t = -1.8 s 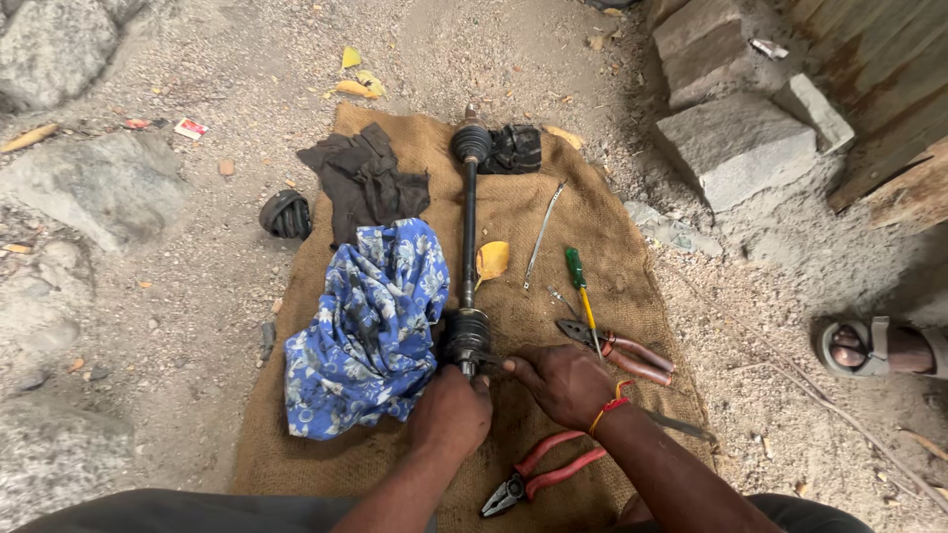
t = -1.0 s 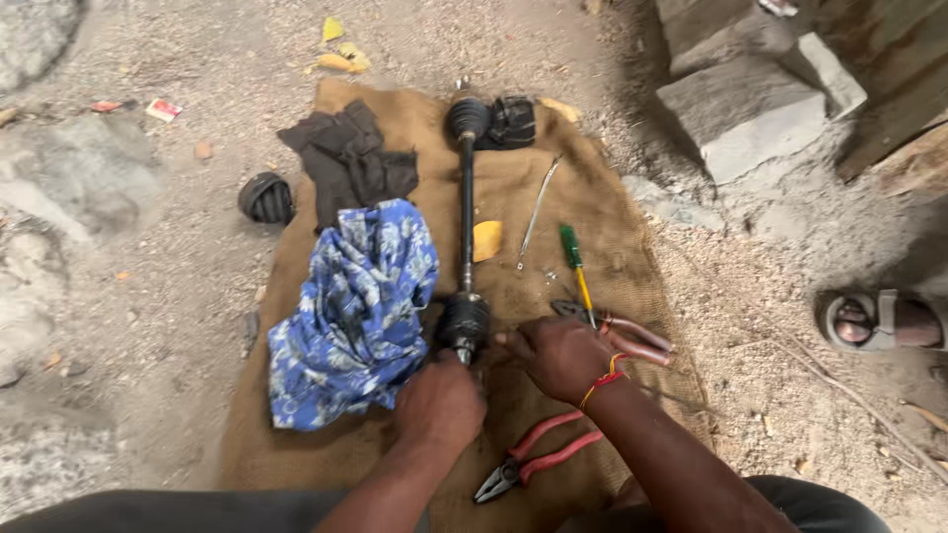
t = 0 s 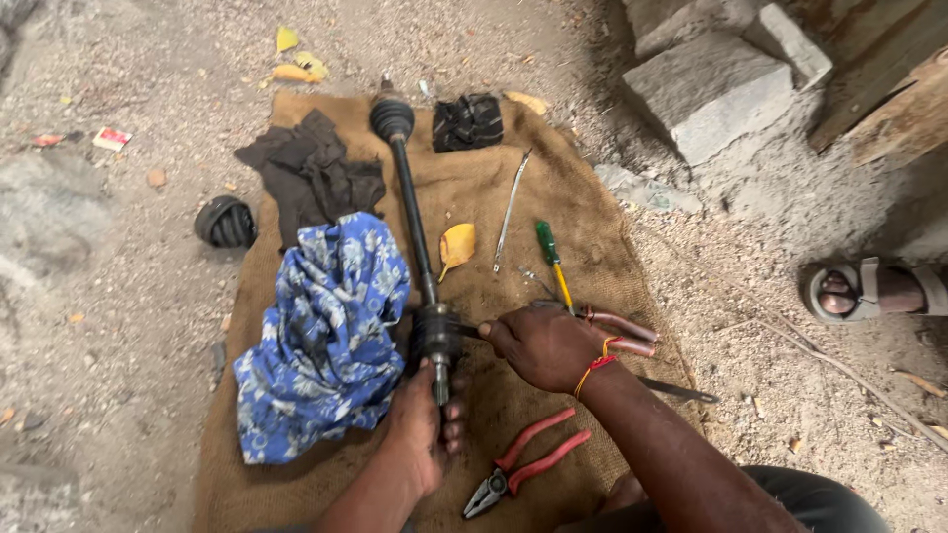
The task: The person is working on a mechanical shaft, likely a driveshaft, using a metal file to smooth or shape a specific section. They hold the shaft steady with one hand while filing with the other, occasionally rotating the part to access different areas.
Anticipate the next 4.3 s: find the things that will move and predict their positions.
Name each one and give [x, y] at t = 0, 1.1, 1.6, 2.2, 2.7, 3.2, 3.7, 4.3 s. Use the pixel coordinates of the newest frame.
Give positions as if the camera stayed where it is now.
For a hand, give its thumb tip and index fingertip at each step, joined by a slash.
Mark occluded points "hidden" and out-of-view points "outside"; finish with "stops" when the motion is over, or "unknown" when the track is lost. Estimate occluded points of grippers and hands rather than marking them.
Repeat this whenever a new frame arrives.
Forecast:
long flat metal file: [581, 364] [570, 362] [602, 358] [549, 356] [547, 351] [575, 307] [544, 363] [586, 361]
left hand: [427, 362]/[457, 385] [472, 389]/[466, 393] [474, 392]/[469, 392] [460, 393]/[449, 397] [446, 373]/[430, 382] [414, 366]/[443, 379] [428, 360]/[450, 379] [440, 371]/[443, 381]
right hand: [485, 328]/[508, 343] [461, 365]/[484, 355] [478, 352]/[519, 359] [469, 356]/[492, 349] [490, 350]/[520, 356] [525, 270]/[524, 322] [461, 353]/[474, 339] [489, 353]/[515, 352]

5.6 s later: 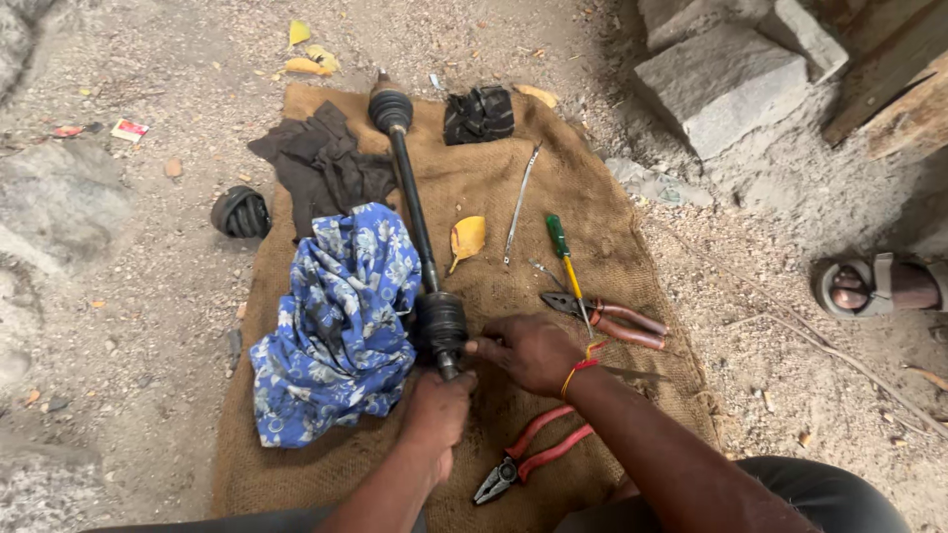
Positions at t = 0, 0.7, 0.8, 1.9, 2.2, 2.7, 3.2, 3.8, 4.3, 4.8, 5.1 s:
black driveshaft with CV joints: [419, 230] [419, 230] [416, 228] [413, 231] [417, 231] [423, 237] [437, 232] [444, 205] [444, 228] stops
long flat metal file: [548, 360] [572, 343] [581, 344] [579, 351] [592, 343] [594, 357] [592, 352] [616, 338] [605, 352] [596, 366] [594, 355]
left hand: [473, 376]/[466, 381] [469, 378]/[465, 383] [469, 374]/[466, 380] [485, 371]/[480, 382] [488, 372]/[481, 386] [479, 375]/[479, 384] [492, 375]/[475, 389] [479, 352]/[477, 359] [480, 366]/[470, 394] [476, 361]/[468, 385] [475, 360]/[469, 384]
right hand: [468, 348]/[486, 345] [490, 335]/[508, 339] [493, 340]/[507, 335] [489, 334]/[495, 320] [499, 330]/[514, 318] [493, 346]/[505, 339] [492, 333]/[510, 331] [511, 309]/[518, 298] [498, 320]/[506, 308] [495, 333]/[504, 320] [506, 335]/[514, 318]

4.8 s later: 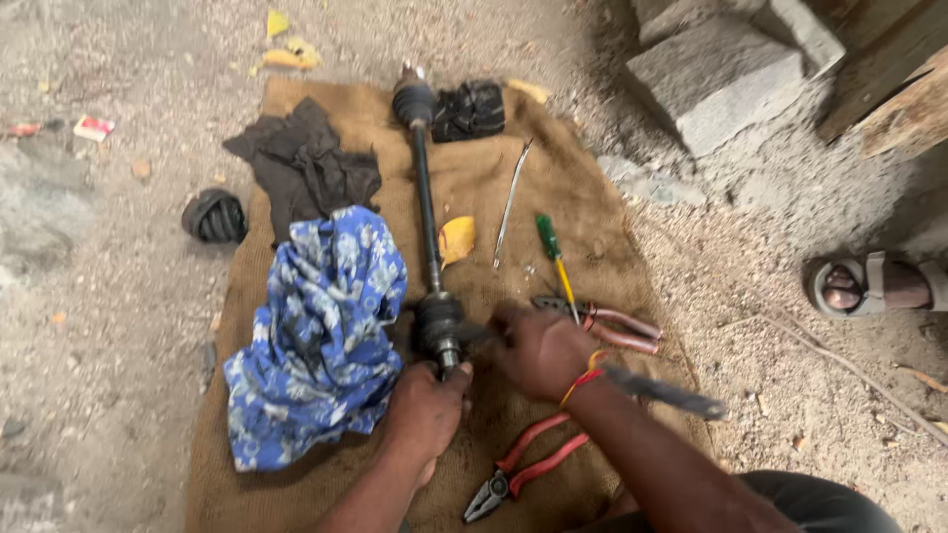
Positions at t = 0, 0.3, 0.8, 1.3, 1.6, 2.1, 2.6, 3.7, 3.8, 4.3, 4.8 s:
long flat metal file: [592, 372] [591, 360] [619, 361] [593, 356] [612, 357] [598, 353] [596, 353] [601, 348] [604, 347] [633, 359] [608, 347]
right hand: [487, 339]/[497, 323] [499, 340]/[508, 322] [504, 321]/[529, 321] [478, 334]/[496, 327] [486, 324]/[516, 322] [485, 329]/[503, 320] [477, 334]/[500, 327] [488, 312]/[509, 311] [490, 311]/[513, 312] [496, 320]/[529, 321] [494, 316]/[518, 313]

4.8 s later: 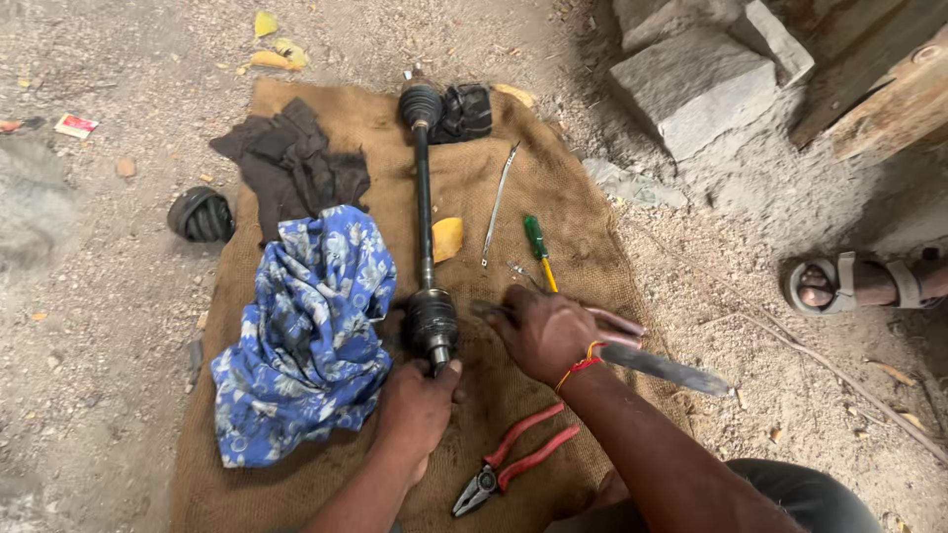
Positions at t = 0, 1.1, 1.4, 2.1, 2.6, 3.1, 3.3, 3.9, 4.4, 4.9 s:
black driveshaft with CV joints: [425, 222] [426, 225] [426, 224] [427, 228] [430, 223] [429, 224] [424, 222] [426, 225] [430, 229] [442, 235]
long flat metal file: [600, 348] [576, 346] [587, 346] [545, 351] [561, 332] [589, 328] [526, 338] [554, 355] [555, 359] [537, 326]
left hand: [457, 364]/[456, 386] [453, 366]/[455, 377] [458, 368]/[459, 387] [461, 371]/[456, 387] [456, 359]/[452, 381] [456, 363]/[454, 388] [455, 363]/[452, 384] [452, 385]/[424, 399] [454, 399]/[414, 407] [454, 400]/[412, 408]
right hand: [490, 317]/[513, 315] [490, 358]/[488, 344] [493, 348]/[492, 338] [467, 359]/[465, 343] [487, 333]/[487, 316] [509, 307]/[510, 296] [461, 350]/[457, 334] [479, 333]/[475, 309] [488, 332]/[487, 297] [487, 321]/[490, 285]

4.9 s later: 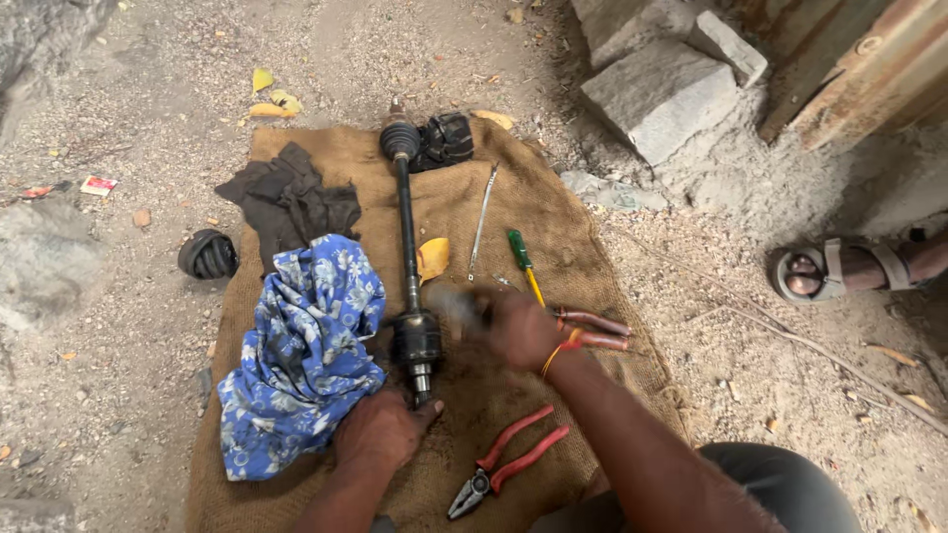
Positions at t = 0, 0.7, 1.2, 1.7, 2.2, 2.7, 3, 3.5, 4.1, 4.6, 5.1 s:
black driveshaft with CV joints: [409, 252] [417, 245] [412, 245] [407, 238] [403, 246] [396, 243] [398, 242] [390, 246] [379, 245] stops
long flat metal file: [511, 329] [825, 284] [810, 254] [612, 290] [569, 310] [555, 367] [556, 369] [526, 351] [509, 334] [482, 343] [470, 339]
left hand: [439, 406]/[403, 417] [438, 398]/[398, 408] [437, 396]/[396, 408] [430, 381]/[408, 392] [406, 367]/[375, 360] [442, 394]/[400, 407] [435, 402]/[394, 409] [433, 403]/[398, 409] [426, 400]/[396, 404] stops
right hand: [463, 327]/[466, 295] [918, 195]/[929, 265] [899, 174]/[881, 250] [586, 193]/[576, 222] [473, 257]/[500, 266] [464, 337]/[479, 324] [463, 344]/[478, 328] [445, 335]/[455, 329] [431, 340]/[425, 318] [431, 342]/[432, 325] [422, 338]/[424, 327]

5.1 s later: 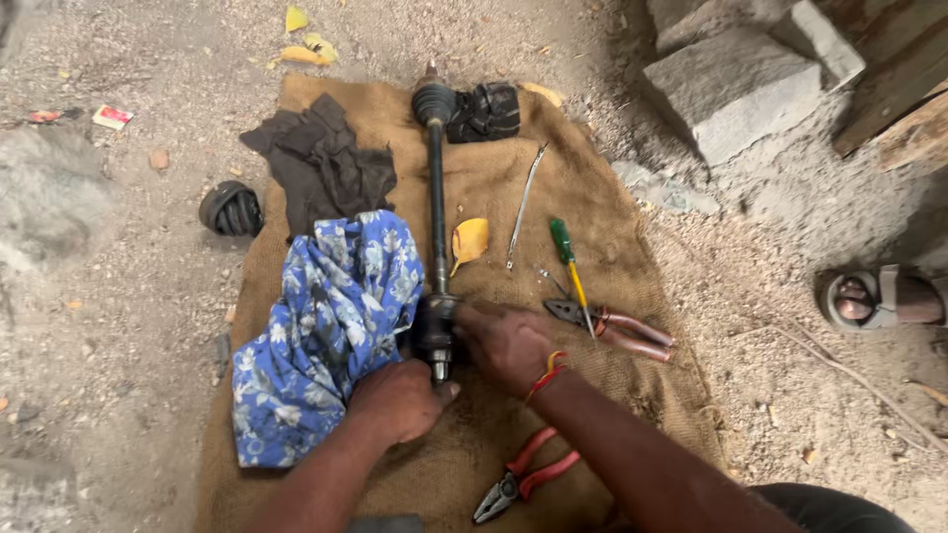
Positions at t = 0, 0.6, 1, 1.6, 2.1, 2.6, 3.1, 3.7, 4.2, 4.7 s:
long flat metal file: [511, 338] [551, 336] [543, 346] [582, 330] [552, 338] [521, 346] [545, 310] [560, 333] [577, 337] [570, 361]
left hand: [456, 390]/[421, 402] [446, 386]/[435, 381] [465, 380]/[455, 396] [469, 379]/[454, 387] [466, 380]/[457, 392] [461, 378]/[454, 396] [469, 381]/[464, 402] [473, 383]/[462, 380] [442, 382]/[428, 378] [448, 377]/[423, 377]
right hand: [460, 331]/[462, 319] [496, 327]/[481, 302] [482, 333]/[469, 304] [497, 343]/[476, 308] [481, 343]/[460, 309] [479, 334]/[460, 308] [459, 343]/[427, 298] [477, 340]/[446, 303] [542, 323]/[521, 282] [505, 344]/[475, 305]

